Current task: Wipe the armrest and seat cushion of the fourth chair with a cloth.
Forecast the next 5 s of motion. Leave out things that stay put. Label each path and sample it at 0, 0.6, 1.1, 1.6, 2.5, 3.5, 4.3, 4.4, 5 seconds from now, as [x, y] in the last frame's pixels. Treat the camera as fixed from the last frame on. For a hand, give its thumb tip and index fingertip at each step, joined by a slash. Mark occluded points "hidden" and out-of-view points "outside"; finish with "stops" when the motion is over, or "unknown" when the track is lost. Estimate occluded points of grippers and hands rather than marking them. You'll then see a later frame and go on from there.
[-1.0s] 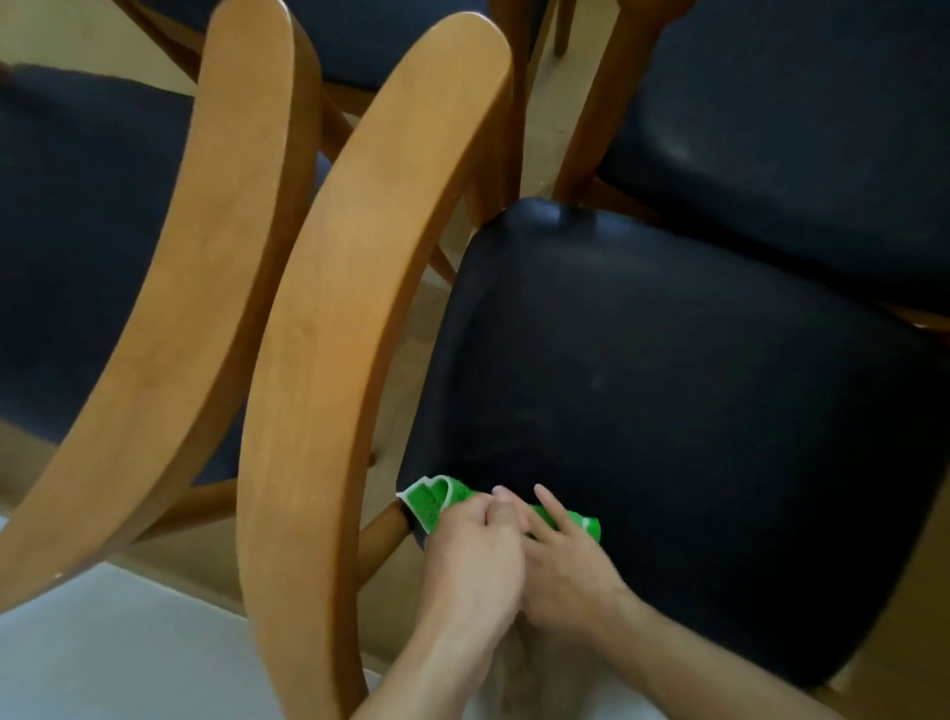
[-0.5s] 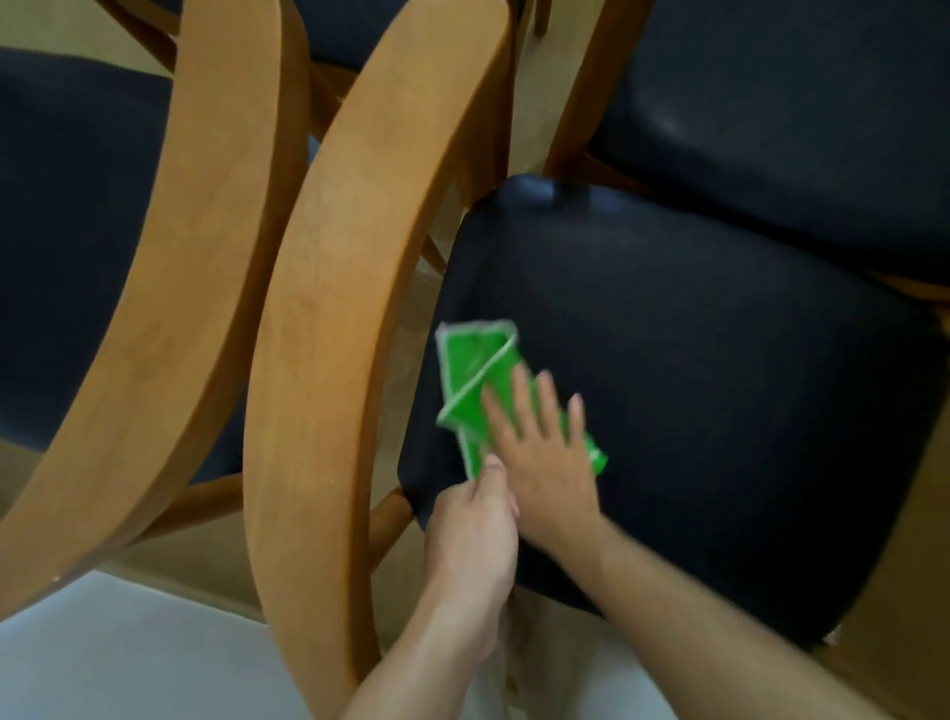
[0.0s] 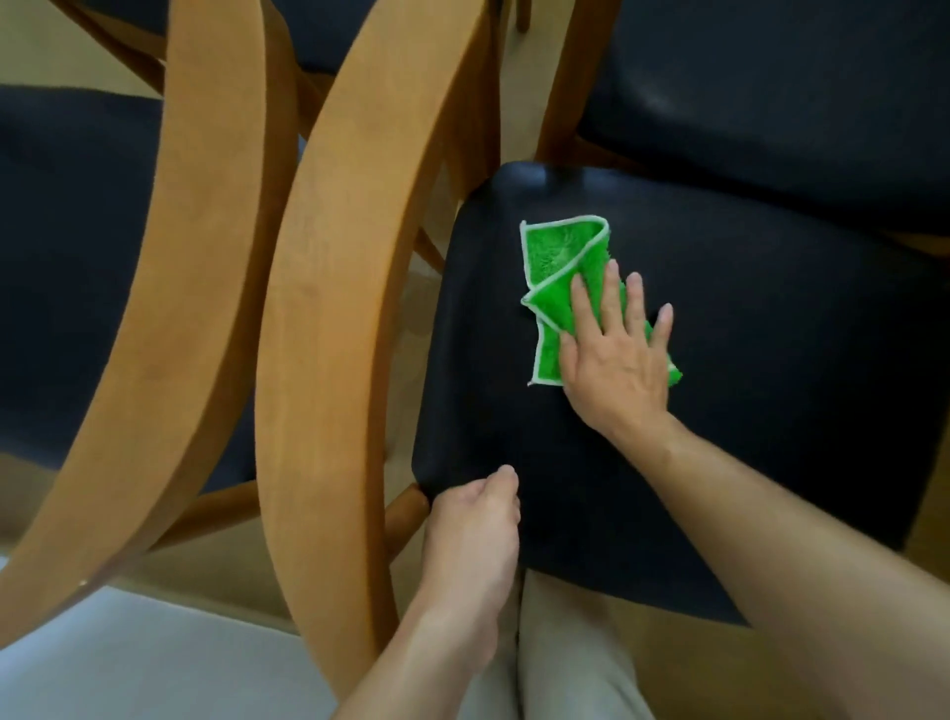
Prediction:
green cloth with white trim: [582, 304] [712, 418] [425, 390] [261, 280] [217, 396] outside [123, 417] [88, 448] outside
left hand: [509, 465]/[516, 512] [560, 534]/[584, 573] [410, 402]/[420, 417] [123, 409]/[86, 459] outside outside outside outside outside
right hand: [567, 336]/[583, 280] [728, 471]/[697, 439] [463, 383]/[381, 334] [432, 148]/[418, 138] [81, 465]/[94, 362] outside [53, 417]/[156, 422] [19, 447]/[127, 476] outside

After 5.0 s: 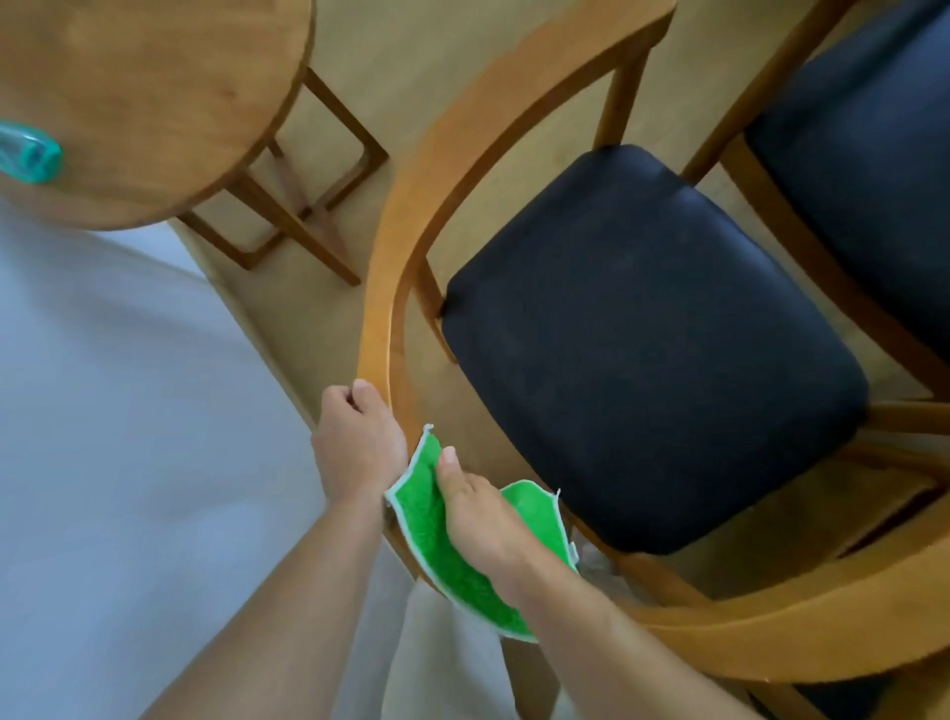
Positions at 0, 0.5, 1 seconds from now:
green cloth with white trim: [475, 542] [492, 535] [581, 509]
left hand: [347, 381]/[364, 404] [355, 379]/[369, 401] [533, 509]/[564, 382]
right hand: [449, 443]/[434, 462] [444, 454]/[434, 489] [627, 483]/[578, 507]

